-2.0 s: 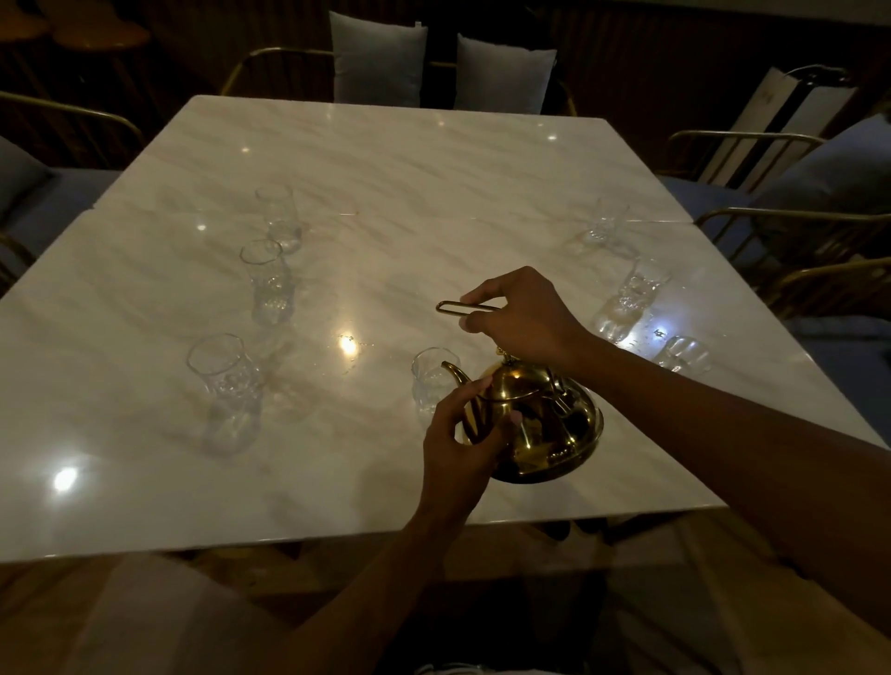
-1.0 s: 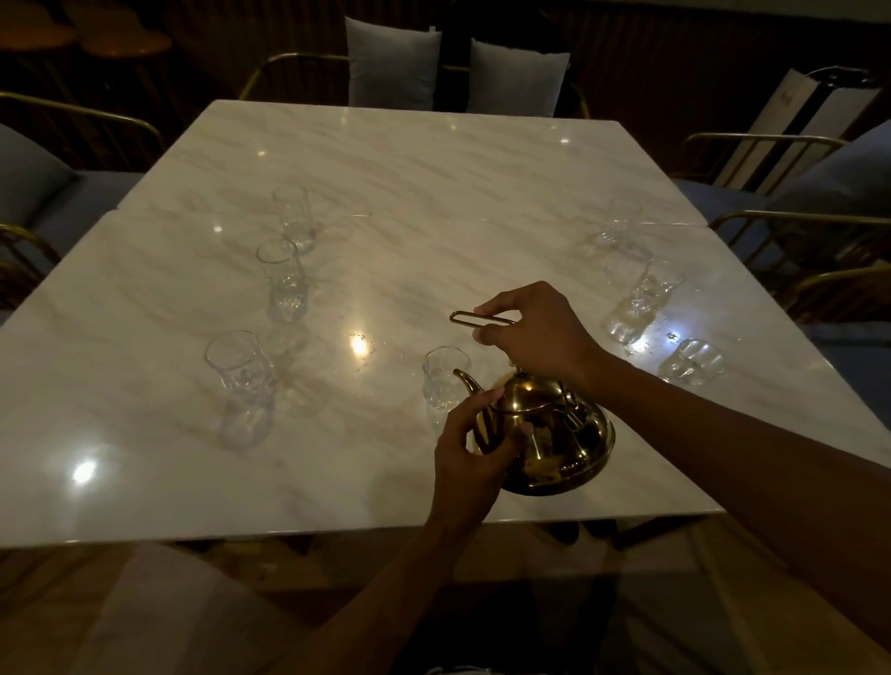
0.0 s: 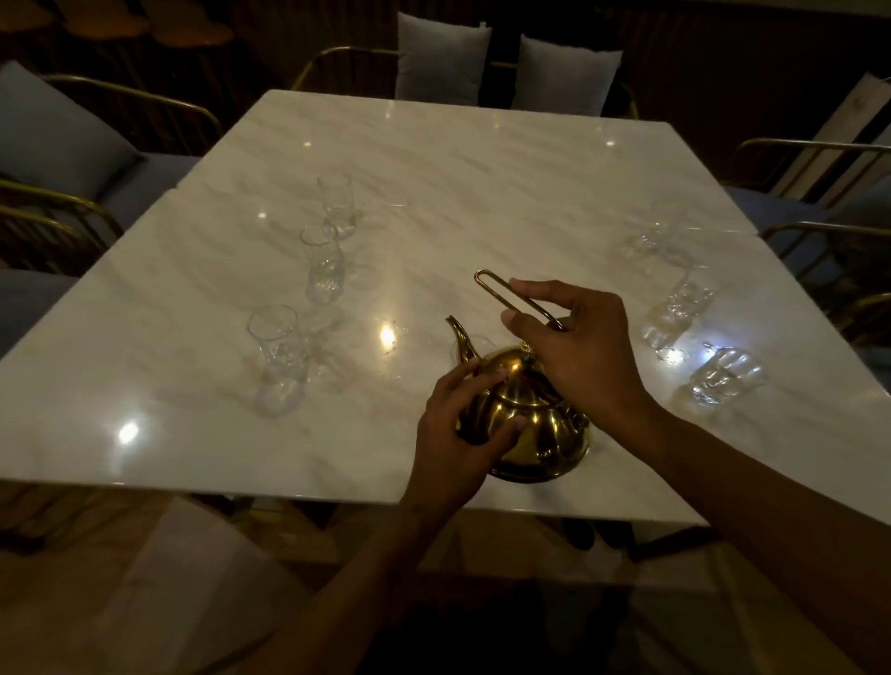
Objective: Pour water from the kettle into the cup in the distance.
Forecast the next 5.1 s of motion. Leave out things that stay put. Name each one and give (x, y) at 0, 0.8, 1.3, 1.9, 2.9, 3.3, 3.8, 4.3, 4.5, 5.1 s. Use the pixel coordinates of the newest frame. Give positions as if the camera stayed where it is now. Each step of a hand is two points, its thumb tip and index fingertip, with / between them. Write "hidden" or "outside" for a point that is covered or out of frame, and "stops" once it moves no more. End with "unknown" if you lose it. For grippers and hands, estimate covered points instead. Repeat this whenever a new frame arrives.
gold metal kettle: (528, 413) (354, 387) (247, 391) (243, 389) (263, 374) (268, 373) stops
left hand: (521, 419)/(500, 367) (357, 391)/(345, 347) (252, 393)/(263, 353) (241, 382)/(244, 350) (245, 358)/(252, 330) (251, 359)/(256, 330) stops
right hand: (507, 305)/(512, 277) (336, 294)/(348, 266) (244, 294)/(261, 270) (215, 279)/(235, 264) (221, 267)/(243, 253) stops

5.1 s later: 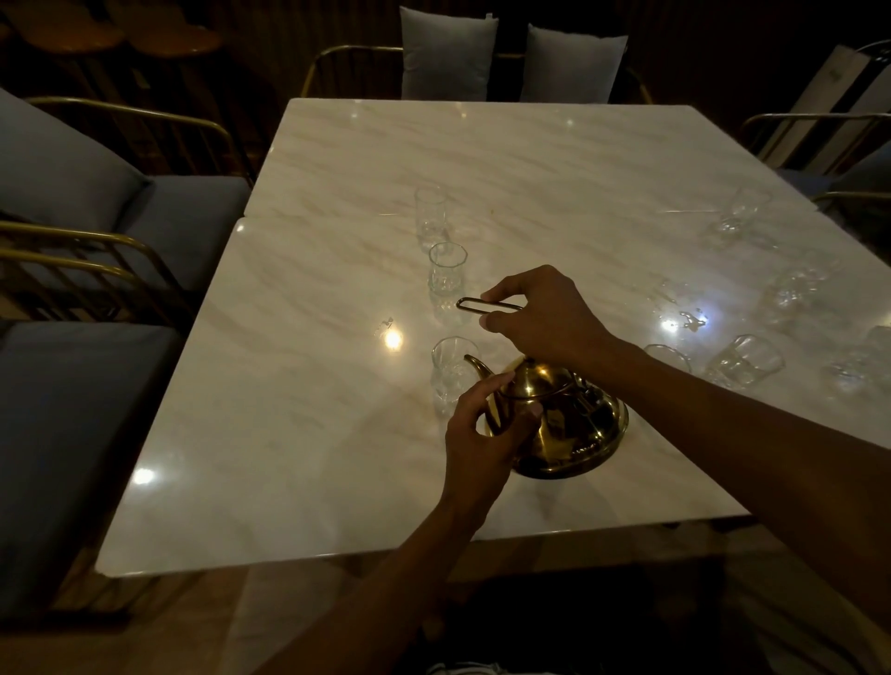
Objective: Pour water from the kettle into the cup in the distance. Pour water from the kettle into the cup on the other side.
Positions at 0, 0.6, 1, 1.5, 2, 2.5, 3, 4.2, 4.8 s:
gold metal kettle: (560, 416) (560, 416) (562, 415) (556, 424) (556, 412) (514, 356) (370, 329) (235, 338) (222, 313)
left hand: (534, 404)/(517, 370) (533, 404)/(515, 370) (534, 403)/(512, 367) (531, 411)/(511, 379) (539, 401)/(520, 368) (507, 349)/(486, 307) (381, 329)/(380, 287) (245, 334)/(272, 304) (237, 312)/(269, 287)
right hand: (482, 312)/(485, 291) (481, 312)/(483, 294) (481, 312)/(482, 291) (481, 320)/(483, 300) (500, 305)/(499, 282) (487, 239)/(492, 205) (362, 219)/(381, 189) (264, 267)/(296, 251) (252, 246)/(280, 236)

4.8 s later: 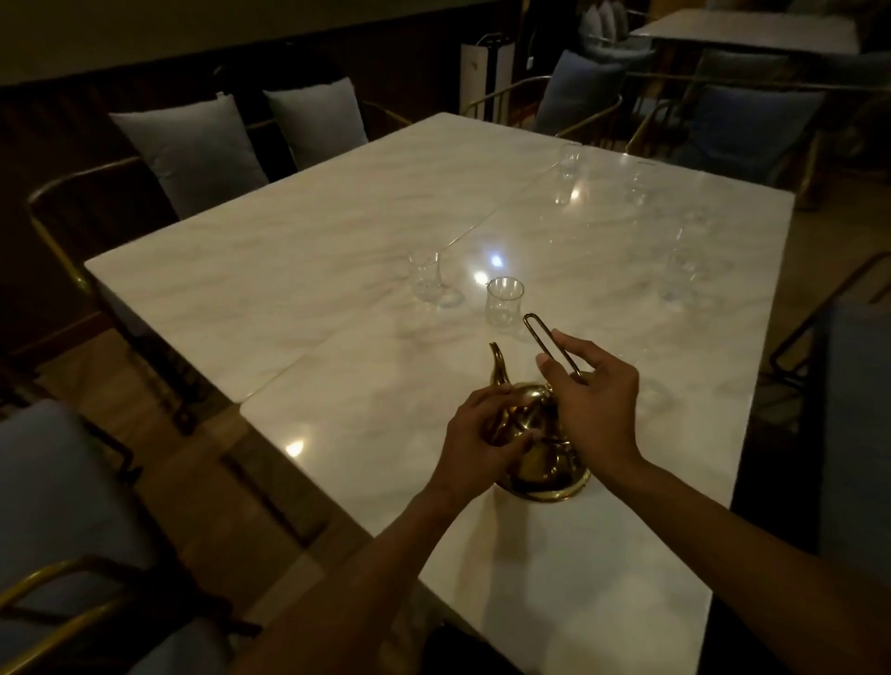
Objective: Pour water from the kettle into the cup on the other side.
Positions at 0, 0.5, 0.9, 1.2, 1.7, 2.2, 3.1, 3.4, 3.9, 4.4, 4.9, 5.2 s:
gold metal kettle: (537, 441) (517, 367) (517, 337) (504, 314) (493, 298) (508, 302) (514, 303) stops
left hand: (539, 431)/(525, 392) (521, 361)/(519, 332) (510, 325)/(510, 306) (499, 306)/(502, 287) (495, 301)/(494, 269) (504, 295)/(505, 274) (506, 292)/(503, 272) stops
right hand: (544, 353)/(556, 327) (531, 286)/(547, 266) (521, 246)/(531, 238) (511, 229)/(523, 220) (501, 225)/(513, 217) (499, 223)/(513, 217) (496, 231)/(507, 224) stops

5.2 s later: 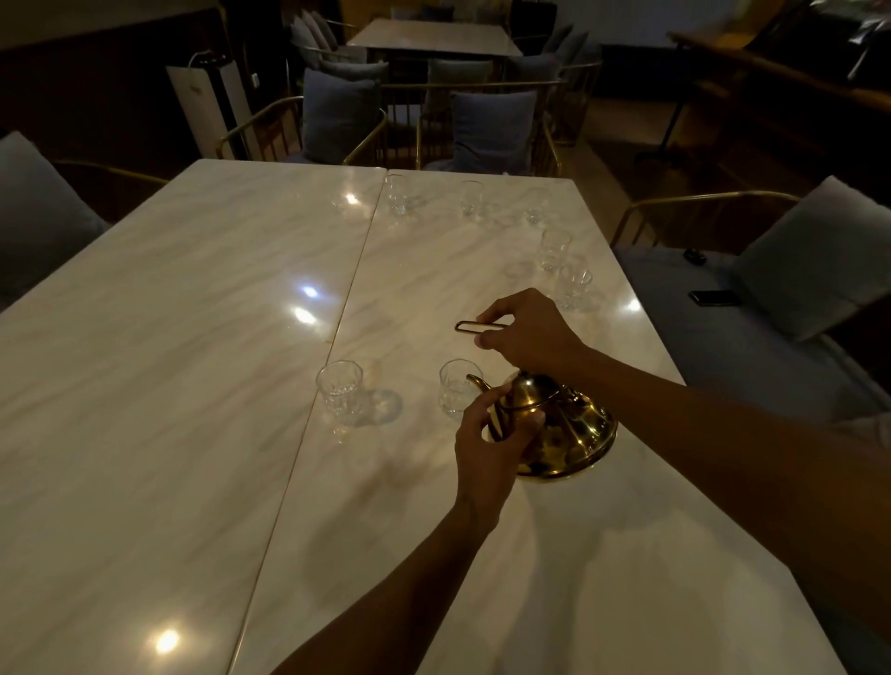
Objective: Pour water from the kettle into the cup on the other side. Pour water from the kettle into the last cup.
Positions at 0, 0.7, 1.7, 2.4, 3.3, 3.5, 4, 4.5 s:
gold metal kettle: (555, 422) (559, 419) (508, 442) (429, 505) (349, 466) (353, 450) (366, 428) (376, 418)
left hand: (540, 410)/(509, 381) (547, 406)/(511, 378) (512, 439)/(491, 392) (431, 498)/(412, 443) (349, 459)/(340, 421) (351, 441)/(340, 406) (353, 416)/(340, 390) (360, 405)/(346, 384)
right hand: (475, 337)/(479, 322) (478, 333)/(482, 319) (487, 345)/(495, 322) (406, 391)/(418, 358) (311, 358)/(325, 349) (307, 347)/(320, 339) (301, 342)/(310, 331) (300, 339)/(313, 327)

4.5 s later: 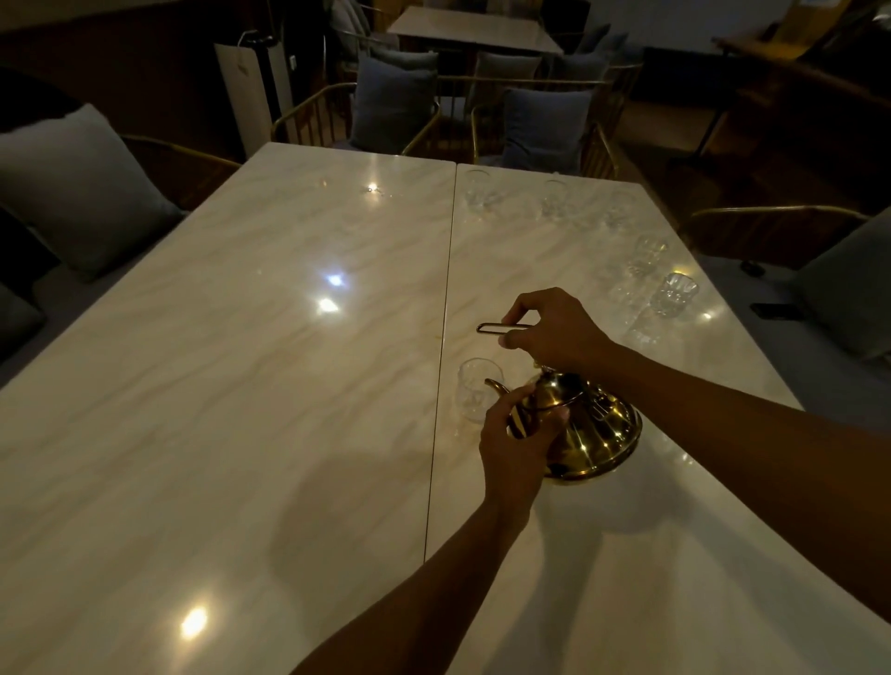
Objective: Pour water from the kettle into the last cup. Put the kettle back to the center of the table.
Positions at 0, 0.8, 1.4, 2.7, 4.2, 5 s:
gold metal kettle: (581, 422) (586, 414) (586, 416) (583, 419) (574, 413) (422, 460)
left hand: (565, 408)/(531, 385) (572, 401)/(536, 375) (569, 402)/(535, 377) (566, 407)/(534, 381) (570, 415)/(551, 366) (426, 461)/(397, 426)
right hand: (499, 338)/(507, 327) (501, 330)/(507, 317) (500, 335)/(506, 320) (497, 340)/(504, 327) (565, 309)/(572, 290) (390, 390)/(392, 369)

